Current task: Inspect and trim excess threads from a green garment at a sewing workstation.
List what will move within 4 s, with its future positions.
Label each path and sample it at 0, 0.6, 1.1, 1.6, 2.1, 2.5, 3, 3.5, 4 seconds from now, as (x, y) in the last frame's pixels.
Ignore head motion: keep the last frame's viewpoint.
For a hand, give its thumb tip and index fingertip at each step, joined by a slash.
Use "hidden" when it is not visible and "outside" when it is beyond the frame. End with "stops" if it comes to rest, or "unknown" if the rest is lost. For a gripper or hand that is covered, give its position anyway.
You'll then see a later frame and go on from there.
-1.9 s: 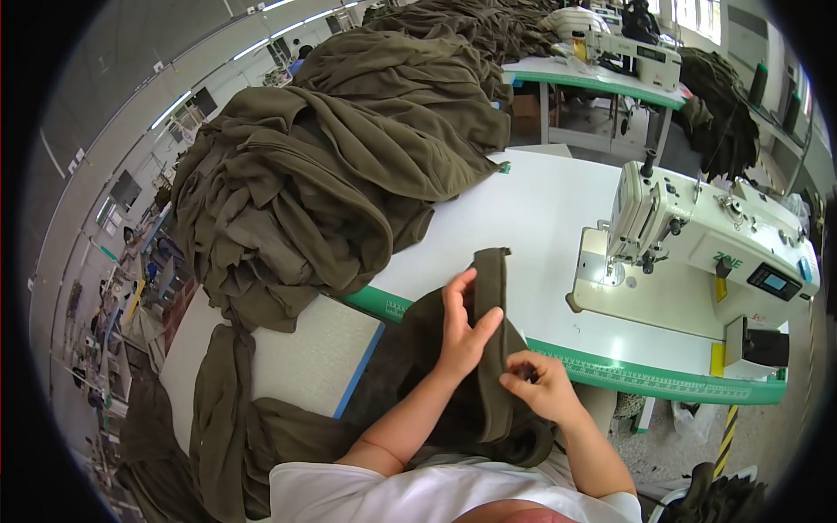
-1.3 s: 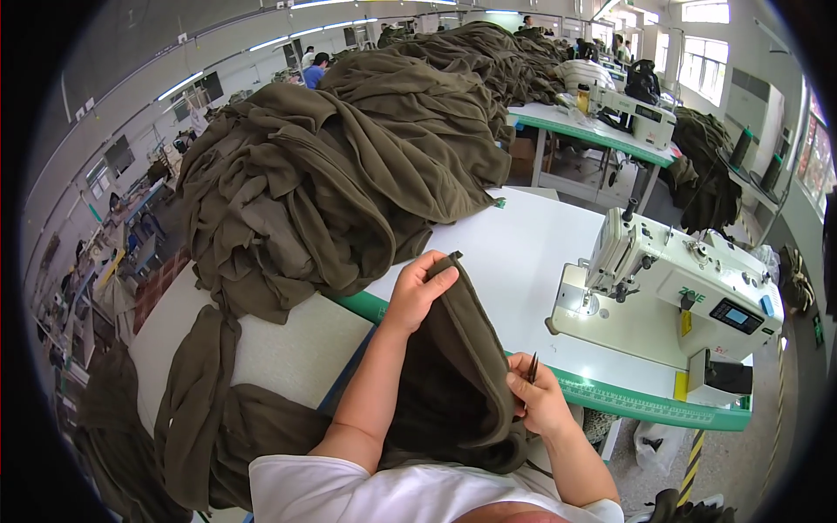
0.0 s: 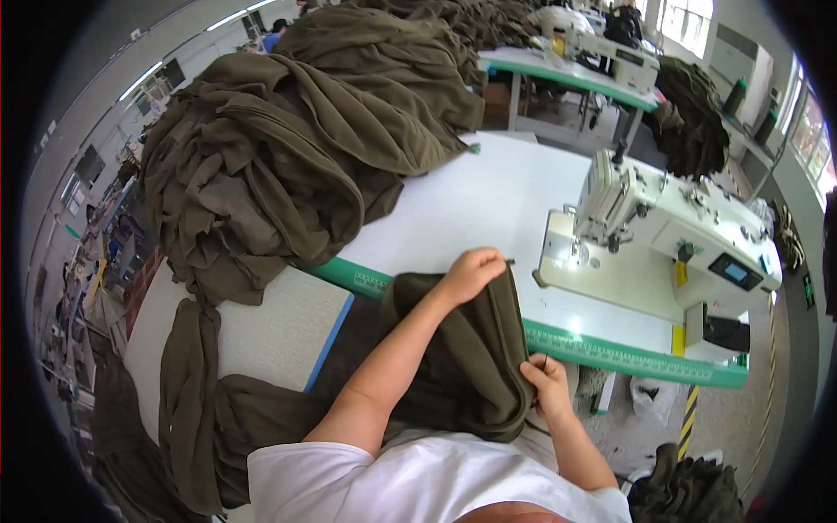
olive green fleece garment: (460, 353) (488, 347) (493, 348) (492, 346) (495, 347) (496, 346) (497, 351) stops
black thread snips: hidden (565, 311) (575, 311) (611, 305) (554, 318) (559, 317) (575, 302) (543, 311) (564, 314)
left hand: (502, 265)/(500, 271) (522, 271)/(525, 278) (519, 265)/(521, 280) (510, 256)/(518, 271) (517, 275)/(518, 272) (523, 291)/(513, 263) (529, 298)/(515, 267) stops
right hand: (525, 363)/(526, 370) (537, 305)/(531, 305) (546, 298)/(539, 299) (586, 288)/(584, 299) (536, 310)/(541, 307) (545, 307)/(547, 302) (554, 304)/(557, 294) (546, 314)/(547, 304) (549, 310)/(551, 303)

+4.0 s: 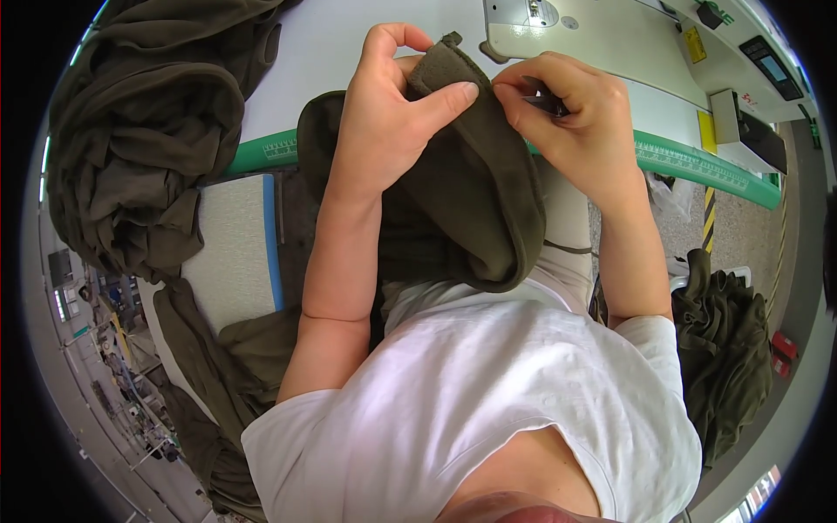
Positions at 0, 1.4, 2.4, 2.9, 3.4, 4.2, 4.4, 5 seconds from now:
olive green fleece garment: (451, 186) (448, 182) (451, 183) (453, 184) (457, 186) (467, 175) (459, 173) (410, 147)
black thread snips: (544, 99) (570, 93) (540, 98) (581, 87) (546, 102) hidden hidden (677, 99)
left hand: (470, 87)/(434, 49) (450, 76)/(421, 43) (463, 88)/(431, 44) (472, 92)/(436, 56) (478, 96)/(444, 59) (445, 64)/(445, 47) (426, 48)/(434, 39) outside
right hand: (516, 97)/(516, 85) (534, 93)/(533, 81) (521, 99)/(522, 86) (537, 92)/(539, 77) (524, 94)/(528, 89) (718, 191)/(717, 189) (712, 187)/(715, 181) (525, 94)/(510, 90)

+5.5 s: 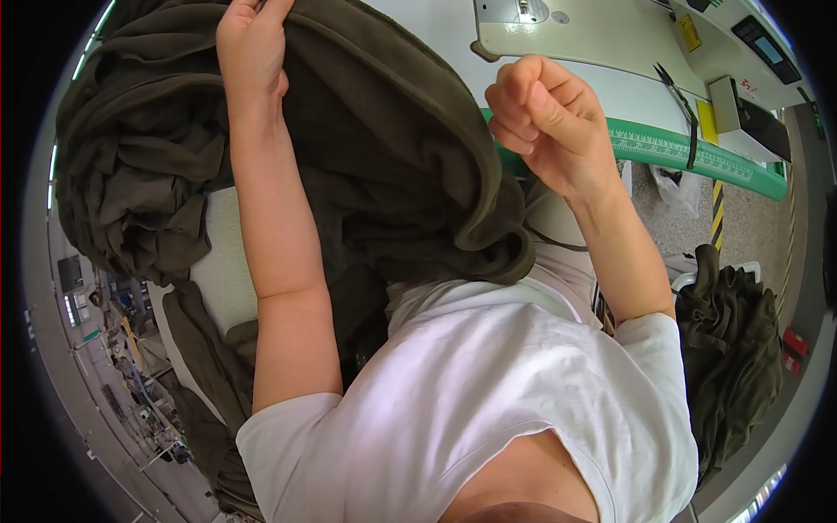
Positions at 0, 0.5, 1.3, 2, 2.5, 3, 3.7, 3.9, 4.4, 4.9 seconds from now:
olive green fleece garment: (386, 150) (349, 171) (423, 156) (459, 150) (446, 169) (452, 182) (416, 153) (414, 147) (412, 149) (341, 115)
left hand: outside outside outside (361, 117)/(343, 84) (429, 105)/(453, 80) (459, 117)/(471, 102) (346, 168)/(281, 164) (366, 191)/(321, 193) (279, 186)/(264, 155) unknown
right hand: (518, 107)/(508, 100) (421, 172)/(430, 156) (512, 173)/(503, 154) (539, 200)/(534, 189) (521, 206)/(518, 190) (507, 154)/(505, 137) (543, 165)/(539, 140) (554, 158)/(547, 137) (535, 122)/(501, 84) (453, 70)/(433, 48)

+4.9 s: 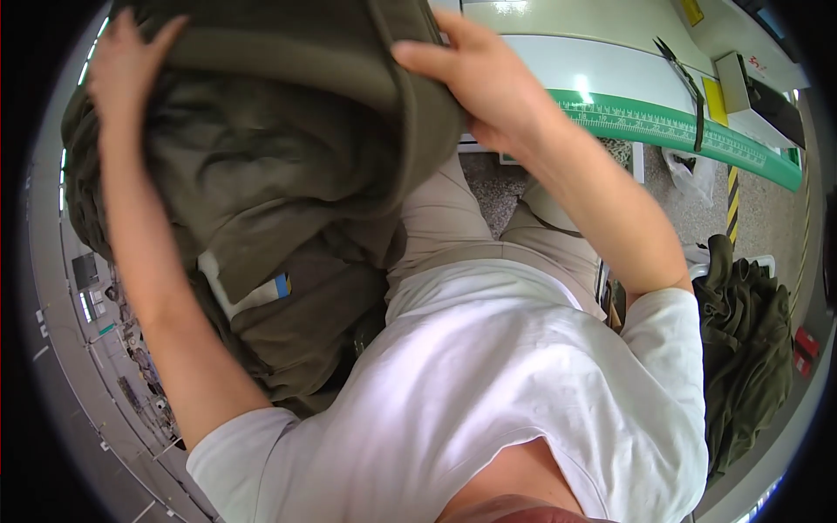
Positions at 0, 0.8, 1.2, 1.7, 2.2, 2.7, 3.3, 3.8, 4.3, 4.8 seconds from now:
olive green fleece garment: (294, 118) (347, 145) (344, 146) (303, 145) (319, 118) (373, 144) (382, 160) (370, 157) (347, 84) (342, 88)
right hand: (398, 56)/(384, 37) (446, 176)/(436, 169) (468, 111)/(446, 126) (411, 34)/(392, 48) (417, 103)/(406, 113) (482, 236)/(470, 224) (501, 159)/(498, 171) (497, 163)/(499, 172) (503, 106)/(503, 96) (515, 132)/(518, 122)

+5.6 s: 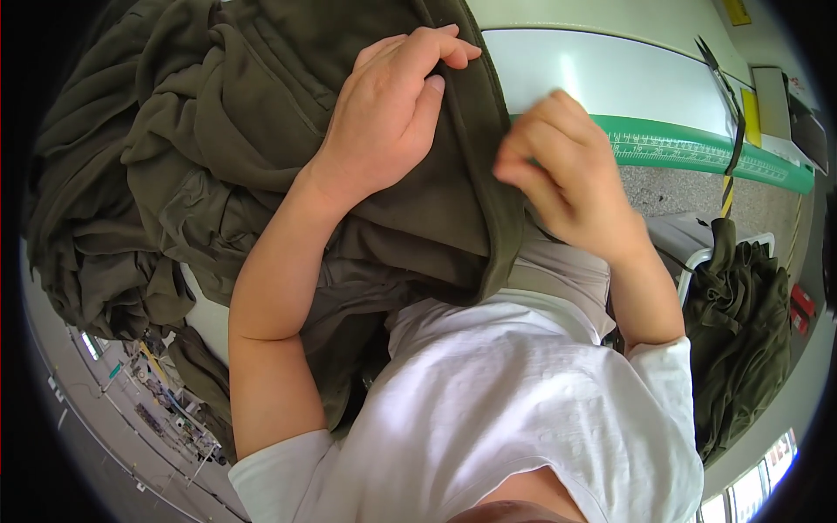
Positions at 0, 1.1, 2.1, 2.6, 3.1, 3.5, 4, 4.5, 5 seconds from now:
olive green fleece garment: (294, 144) (304, 127) (304, 123) (300, 118) (288, 107) (286, 102) (281, 111) (284, 116) (285, 117)
left hand: (432, 76)/(456, 65) (471, 114)/(458, 105) (472, 118)/(458, 115) (455, 90)/(444, 32) (465, 100)/(462, 47) (457, 94)/(457, 65) (449, 87)/(449, 70) (454, 89)/(448, 71) (446, 83)/(438, 70)
right hand: (514, 164)/(533, 160) (529, 149)/(539, 139) (548, 119)/(537, 103) (550, 92)/(545, 74) (491, 93)/(491, 105) (493, 88)/(489, 95) (490, 84)/(485, 96) (494, 87)/(489, 98) (461, 164)/(466, 103)

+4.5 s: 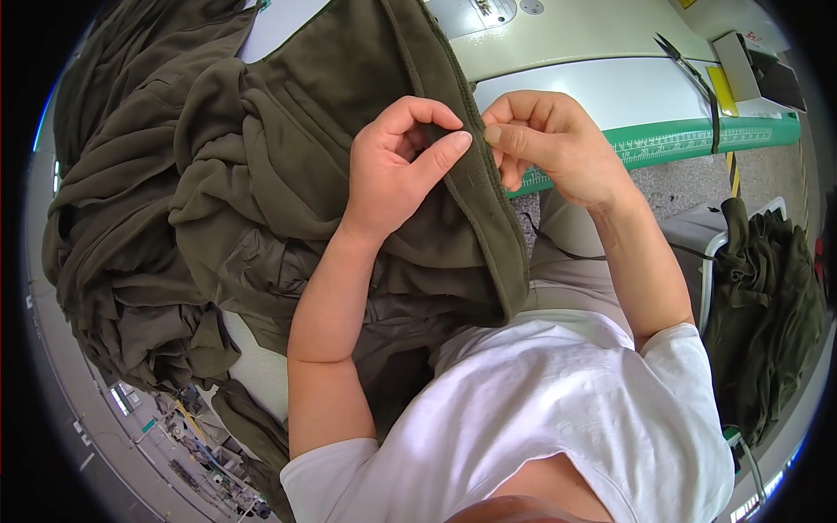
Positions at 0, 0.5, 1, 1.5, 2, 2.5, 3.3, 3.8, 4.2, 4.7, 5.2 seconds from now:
olive green fleece garment: (327, 177) (326, 178) (325, 182) (312, 179) (307, 180) (309, 173) (303, 179) (297, 181) (297, 182) stops
black thread snips: (681, 60) (681, 60) (681, 60) (681, 60) (681, 60) (681, 60) (681, 60) (669, 54) (643, 63) (487, 117) (481, 146)
left hand: (461, 139)/(453, 125) (453, 135)/(445, 125) (454, 138)/(439, 146) (439, 132)/(435, 142) (425, 129)/(426, 138) (424, 130)/(422, 139) (421, 138)/(426, 143) (425, 139)/(430, 139) stops
right hand: (491, 132)/(489, 142) (476, 200)/(472, 149) (464, 237)/(437, 173) (475, 220)/(440, 181) (457, 186)/(457, 168) (439, 160)/(455, 137) (445, 144)/(454, 123) (664, 59)/(672, 43) (641, 62)/(634, 58) (486, 134)/(489, 136) (480, 169)/(464, 154)

